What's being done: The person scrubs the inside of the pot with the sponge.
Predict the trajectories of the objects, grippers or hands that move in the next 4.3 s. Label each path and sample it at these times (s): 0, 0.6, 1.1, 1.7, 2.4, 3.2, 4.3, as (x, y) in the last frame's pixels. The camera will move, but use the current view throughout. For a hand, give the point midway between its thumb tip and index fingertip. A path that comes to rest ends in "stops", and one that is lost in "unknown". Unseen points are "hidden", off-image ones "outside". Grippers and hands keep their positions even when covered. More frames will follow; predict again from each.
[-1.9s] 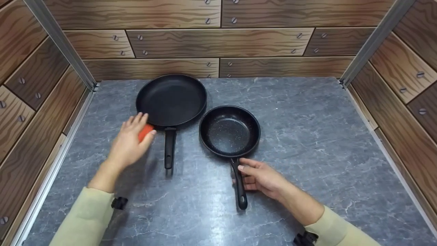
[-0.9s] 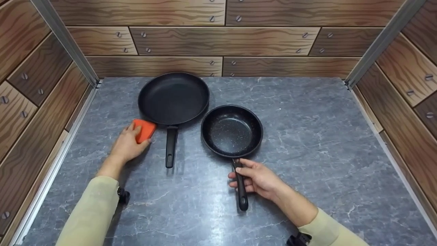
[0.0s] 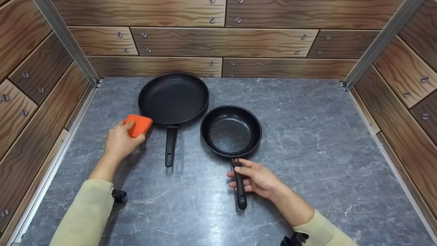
orange sponge: (138, 126) (166, 114) (213, 123) (221, 138) (224, 141) (233, 145) (247, 143)
left hand: (146, 130) (175, 122) (218, 130) (223, 147) (228, 148) (238, 151) (251, 149)

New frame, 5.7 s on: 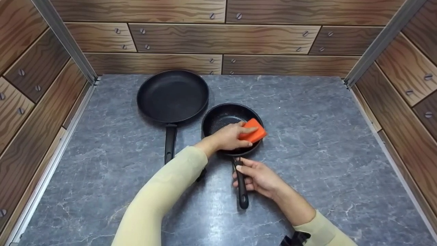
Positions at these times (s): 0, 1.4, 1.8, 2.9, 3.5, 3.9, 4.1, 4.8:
orange sponge: (253, 131) (247, 126) (247, 125) (234, 112) (222, 110) (219, 111) (219, 111) (214, 118)
left hand: (260, 138) (253, 137) (253, 135) (242, 121) (233, 119) (229, 119) (227, 118) (219, 125)

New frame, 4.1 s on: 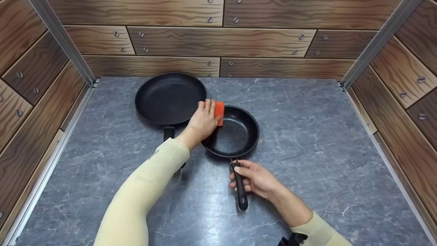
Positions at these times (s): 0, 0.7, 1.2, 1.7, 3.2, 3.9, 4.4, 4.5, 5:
orange sponge: (216, 113) (212, 120) (211, 129) (209, 130) (224, 146) (234, 146) (238, 143) (239, 142) (240, 137)
left hand: (225, 120) (217, 127) (215, 136) (212, 139) (232, 152) (240, 150) (245, 148) (246, 147) (248, 144)

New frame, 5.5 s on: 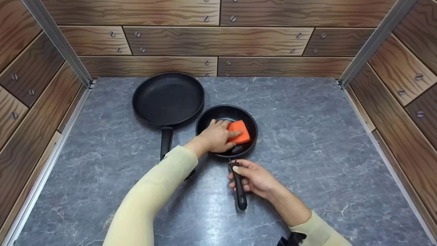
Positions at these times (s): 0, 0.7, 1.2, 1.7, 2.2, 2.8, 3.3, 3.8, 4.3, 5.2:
orange sponge: (238, 133) (236, 130) (231, 125) (224, 123) (221, 125) (220, 128) (220, 131) (220, 134) (220, 137) (225, 141)
left hand: (246, 141) (243, 138) (238, 134) (231, 132) (228, 134) (227, 137) (226, 140) (226, 143) (226, 146) (231, 150)

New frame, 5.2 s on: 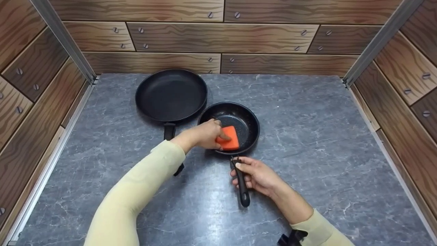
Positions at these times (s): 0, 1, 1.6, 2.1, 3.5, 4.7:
orange sponge: (227, 138) (234, 138) (240, 136) (241, 130) (227, 127) (181, 109)
left hand: (233, 147) (240, 147) (243, 143) (246, 138) (234, 135) (191, 119)

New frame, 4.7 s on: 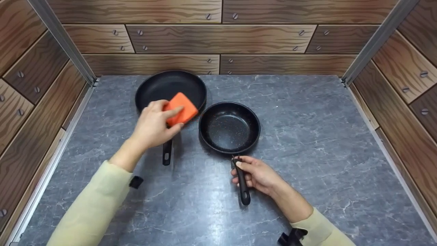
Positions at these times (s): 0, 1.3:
orange sponge: (180, 110) (126, 129)
left hand: (190, 119) (138, 133)

